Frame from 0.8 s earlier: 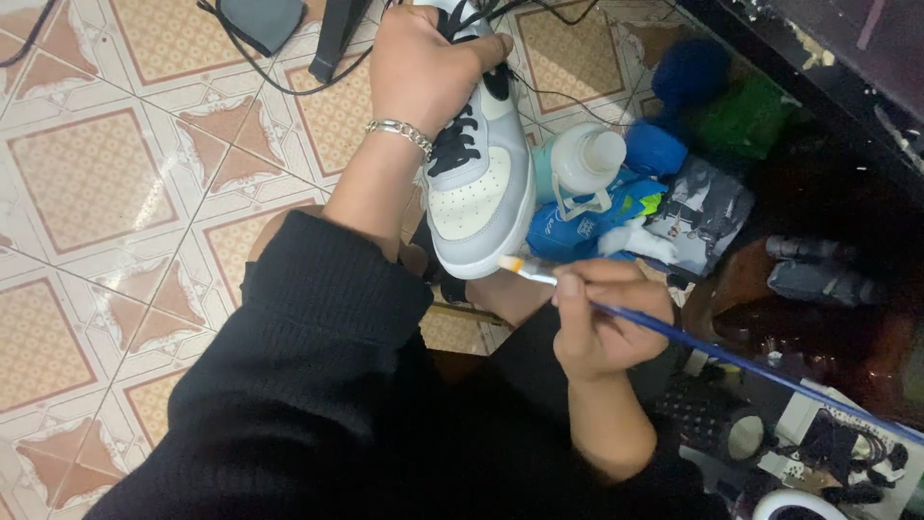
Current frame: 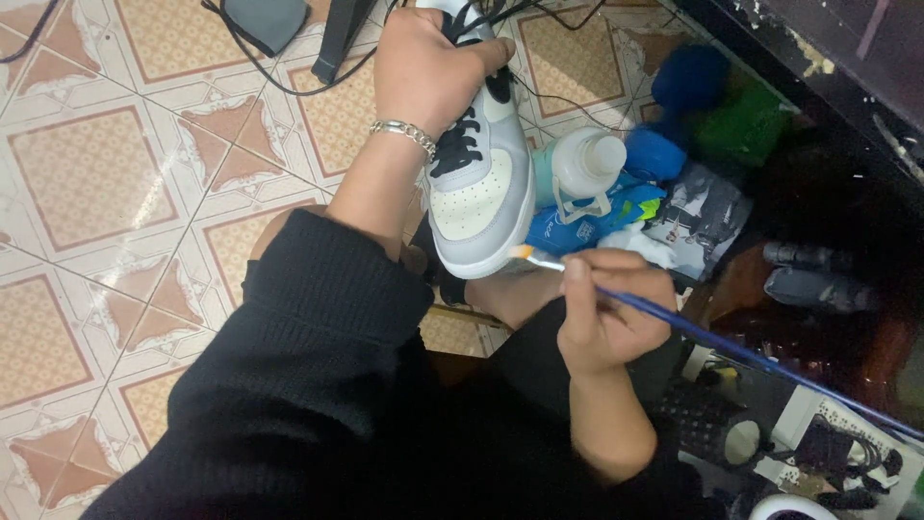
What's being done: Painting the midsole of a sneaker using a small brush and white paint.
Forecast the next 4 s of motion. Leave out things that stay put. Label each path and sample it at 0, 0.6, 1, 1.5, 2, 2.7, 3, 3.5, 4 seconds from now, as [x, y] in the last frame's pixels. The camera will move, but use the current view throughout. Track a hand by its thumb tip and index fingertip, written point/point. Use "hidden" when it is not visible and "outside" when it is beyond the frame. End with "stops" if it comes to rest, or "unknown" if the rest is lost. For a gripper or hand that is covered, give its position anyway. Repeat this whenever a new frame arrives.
white and grey sneaker with black laces: [479, 152] [479, 144] [479, 145] [478, 143] [477, 143] [476, 143] [477, 140] [502, 114] [503, 118]
blue-handled paintbrush: [710, 339] [696, 372] [659, 390] [603, 386] [628, 376] [592, 383] [661, 368] [703, 376] [657, 382]
left hand: [510, 50]/[434, 59] [498, 53]/[430, 59] [494, 54]/[428, 60] [491, 53]/[426, 61] [491, 51]/[427, 63] [492, 52]/[431, 64] [493, 51]/[427, 57] [519, 22]/[469, 64] [520, 26]/[484, 61]
right hand: [577, 261]/[593, 277] [570, 297]/[588, 304] [553, 309]/[581, 314] [517, 310]/[546, 326] [552, 303]/[569, 313] [519, 324]/[559, 341] [578, 280]/[614, 310] [603, 308]/[628, 327] [553, 299]/[577, 322]

